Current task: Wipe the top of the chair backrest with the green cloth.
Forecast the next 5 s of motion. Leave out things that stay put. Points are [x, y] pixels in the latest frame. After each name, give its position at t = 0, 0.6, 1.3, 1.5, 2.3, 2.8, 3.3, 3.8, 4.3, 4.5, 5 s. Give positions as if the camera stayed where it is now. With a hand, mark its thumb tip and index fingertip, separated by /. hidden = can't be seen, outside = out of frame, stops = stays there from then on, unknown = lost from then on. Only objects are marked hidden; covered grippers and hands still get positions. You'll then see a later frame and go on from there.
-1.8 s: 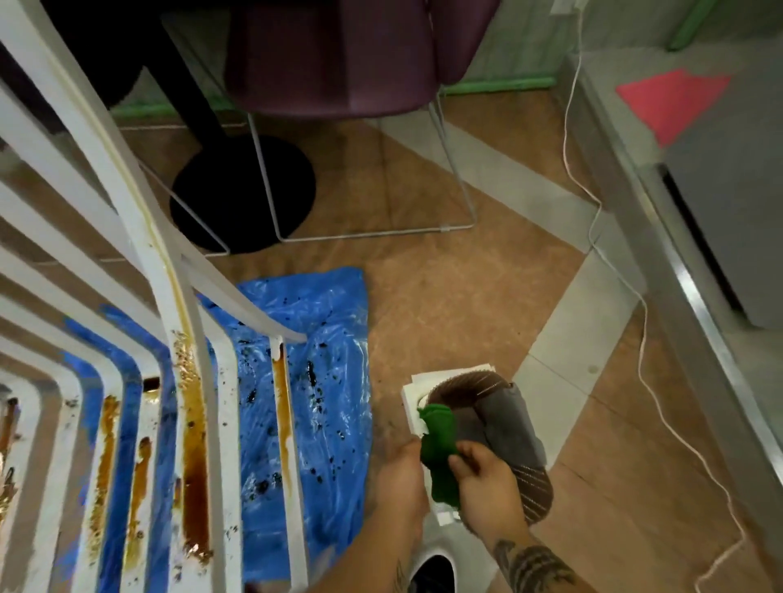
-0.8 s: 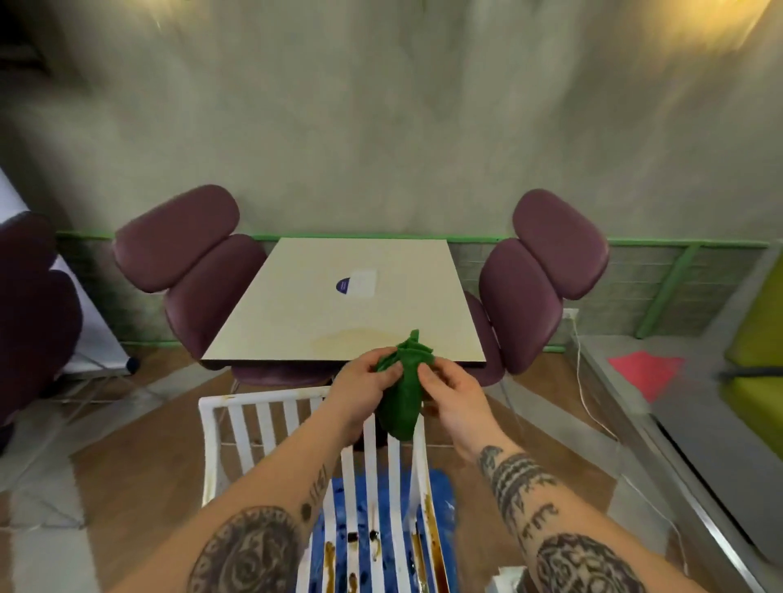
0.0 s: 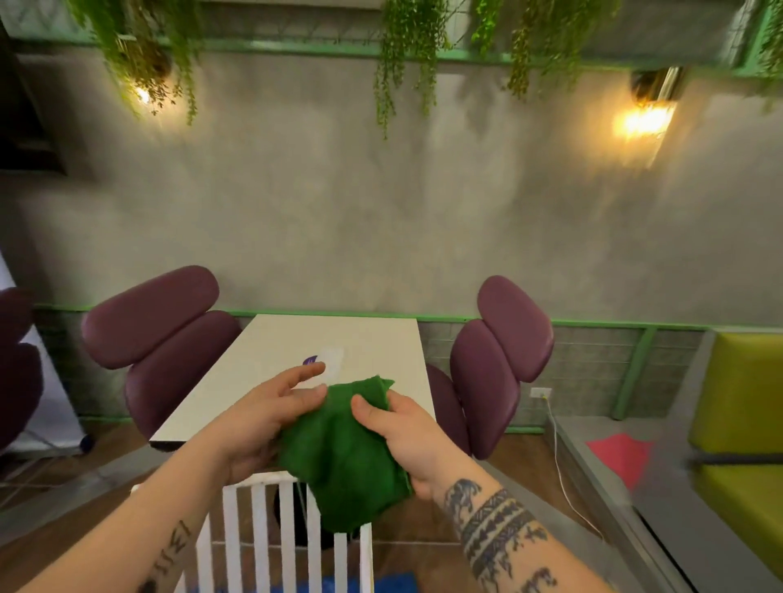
green cloth: [344, 452] [347, 447] [203, 514] [152, 537] [151, 461] [153, 489] [148, 493] [150, 490] [192, 466] [240, 454] [239, 479]
left hand: [329, 388]/[332, 368] [319, 400]/[293, 386] [176, 485]/[178, 488] [141, 509]/[140, 513] [105, 482]/[112, 475] [132, 493]/[143, 483] [131, 495]/[143, 483] [130, 496]/[145, 484] [134, 493]/[145, 486] [169, 470]/[174, 458] [204, 476]/[208, 480]
right hand: [352, 399]/[340, 400] [361, 410]/[359, 415] [213, 484]/[218, 480] [147, 529]/[166, 497] [146, 465]/[158, 437] [147, 506]/[147, 480] [137, 499]/[148, 470] [146, 483]/[156, 461] [194, 453]/[202, 442] [239, 441]/[244, 430] [246, 469]/[244, 461]

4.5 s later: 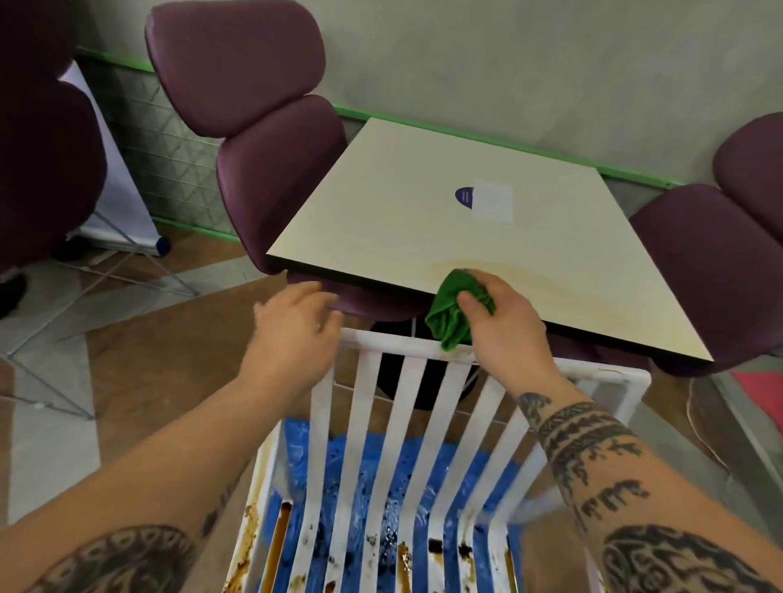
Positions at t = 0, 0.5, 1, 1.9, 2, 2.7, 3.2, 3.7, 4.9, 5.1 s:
green cloth: [455, 308] [427, 343] [447, 358] [526, 322] [492, 362] [595, 343] [591, 360] [623, 378] [562, 404] [506, 388]
left hand: [330, 307]/[331, 288] [379, 328]/[378, 333] [377, 328]/[376, 331] [382, 334]/[392, 321] [427, 326]/[433, 318] [462, 338]/[454, 348] [457, 338]/[448, 349] [459, 336]/[448, 345] [460, 336]/[452, 342] [456, 336]/[455, 341]
right hand: [462, 286]/[459, 268] [443, 331]/[431, 317] [456, 342]/[446, 323] [539, 313]/[539, 298] [505, 358]/[496, 325] [616, 342]/[614, 342] [615, 372]/[599, 338] [646, 405]/[628, 361] [568, 397]/[577, 397] [505, 387]/[511, 373]

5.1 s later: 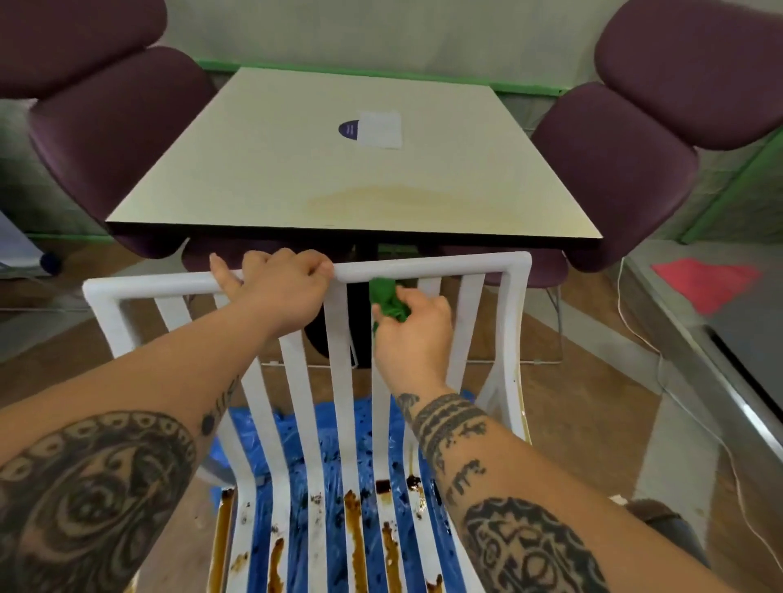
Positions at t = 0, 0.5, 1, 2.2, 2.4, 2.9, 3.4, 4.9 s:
green cloth: [389, 301] [316, 397] [315, 313] [233, 324] [262, 309] [273, 305] [191, 321] [385, 302]
left hand: [321, 256]/[331, 266] [308, 376]/[318, 371] [292, 301]/[293, 306] [212, 318]/[208, 317] [254, 299]/[247, 303] [253, 298]/[265, 303] [170, 313]/[171, 318] [369, 282]/[379, 294]
right hand: [386, 299]/[393, 285] [319, 369]/[308, 386] [379, 253]/[391, 280] [380, 251]/[389, 278] [380, 250]/[391, 277] [381, 249]/[390, 274] [380, 249]/[387, 278] [422, 250]/[422, 266]

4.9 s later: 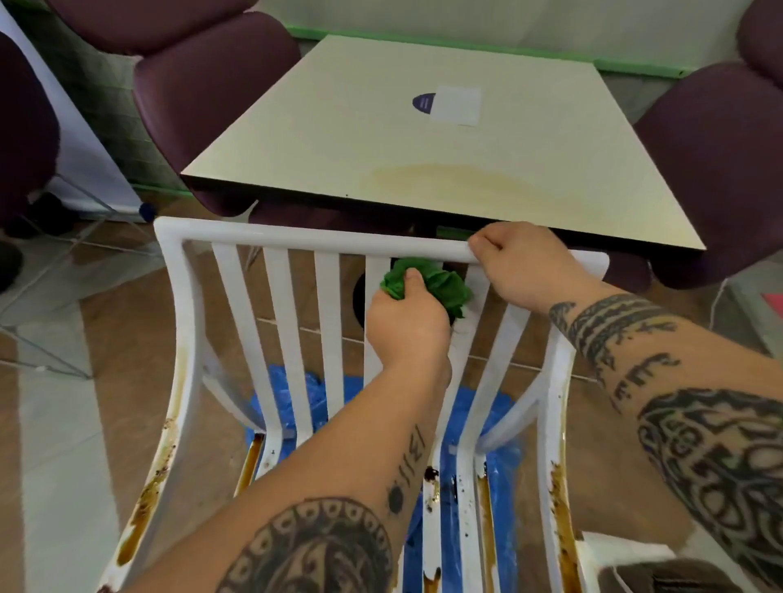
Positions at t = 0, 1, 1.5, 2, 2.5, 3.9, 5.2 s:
green cloth: [426, 286] [437, 287] [457, 315] [515, 319] [506, 287] [599, 349] [576, 456]
left hand: [412, 262]/[420, 276] [445, 269]/[423, 287] [482, 313]/[465, 309] [449, 222]/[456, 188] [439, 235]/[444, 238] [562, 253]/[548, 242] [557, 269]/[542, 248]
right hand: [476, 234]/[474, 253] [477, 242]/[469, 254] [503, 265]/[487, 251] [527, 300]/[532, 314] [512, 304]/[519, 306] [603, 324]/[615, 339] [573, 441]/[587, 452]

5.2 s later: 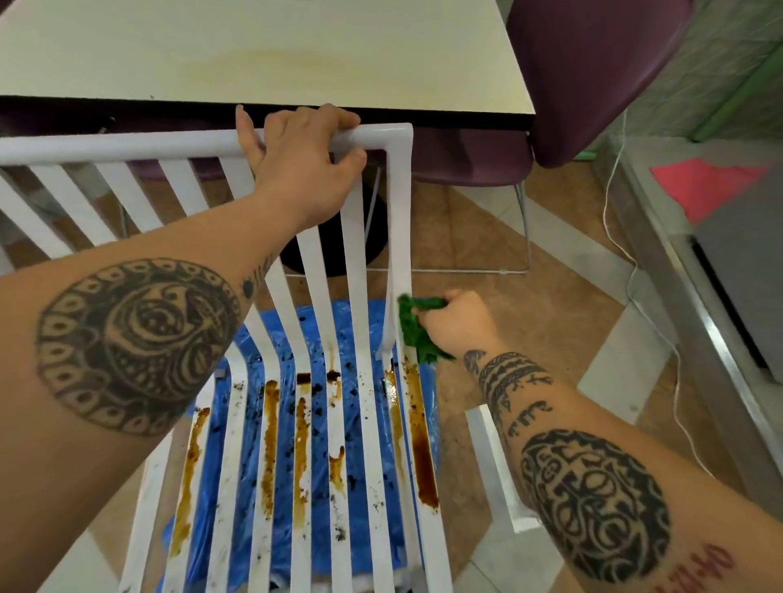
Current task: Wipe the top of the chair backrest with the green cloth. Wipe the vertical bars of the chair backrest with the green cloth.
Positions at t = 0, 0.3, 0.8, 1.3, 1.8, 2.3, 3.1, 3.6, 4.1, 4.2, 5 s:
green cloth: [420, 326] [415, 366] [414, 365] [428, 367] [438, 404] [437, 439] outside outside outside outside [438, 398]
left hand: [358, 145]/[350, 126] [359, 148]/[351, 124] [327, 237]/[344, 210] [375, 312]/[400, 321] [385, 351]/[409, 358] [410, 463]/[420, 431] outside outside outside outside/[328, 568] [390, 410]/[398, 400]
right hand: [418, 315]/[428, 321] [402, 355]/[418, 355] [405, 350]/[421, 361] [401, 360]/[416, 352] [407, 394]/[427, 389] [471, 401]/[438, 386] outside outside outside/[312, 583] outside/[362, 565] [440, 396]/[442, 371]

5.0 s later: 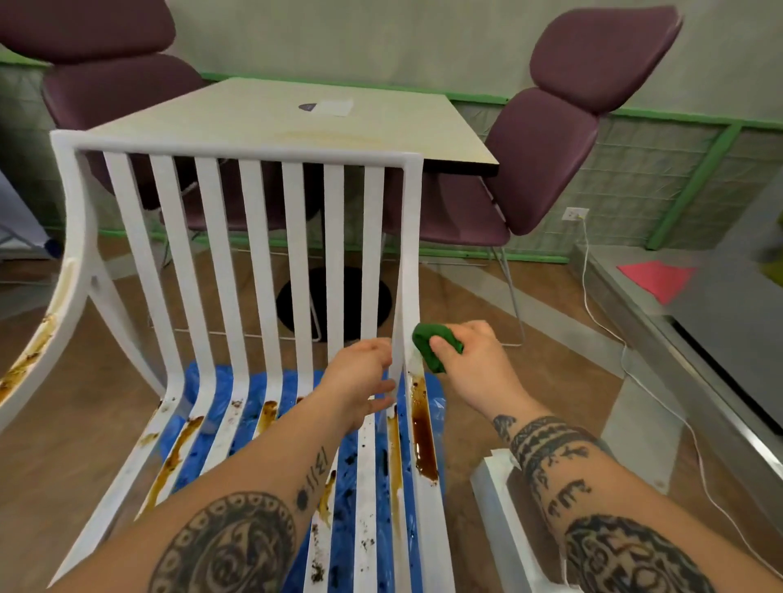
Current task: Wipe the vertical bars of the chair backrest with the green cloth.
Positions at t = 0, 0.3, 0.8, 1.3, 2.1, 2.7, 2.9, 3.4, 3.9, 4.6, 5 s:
green cloth: [434, 344] [415, 353] [424, 377] [430, 389] [425, 437] [461, 562] [443, 473] [347, 460] [396, 414] [401, 556] outside
left hand: [390, 346]/[397, 341] [400, 375]/[407, 348] [407, 434]/[407, 407] [389, 453]/[387, 425] [398, 490]/[405, 465] [364, 491]/[353, 470] [356, 440]/[364, 433] [327, 429]/[326, 417] [401, 391]/[405, 395] [409, 542]/[413, 529] outside/[408, 577]
right hand: [436, 333]/[437, 324] [415, 352]/[407, 332] [424, 363]/[417, 351] [424, 378]/[416, 372] [426, 428]/[414, 415] [440, 539]/[435, 529] [434, 435]/[425, 432] [431, 399]/[429, 400] [409, 391]/[418, 382] [415, 388]/[421, 389] [417, 391]/[422, 393]

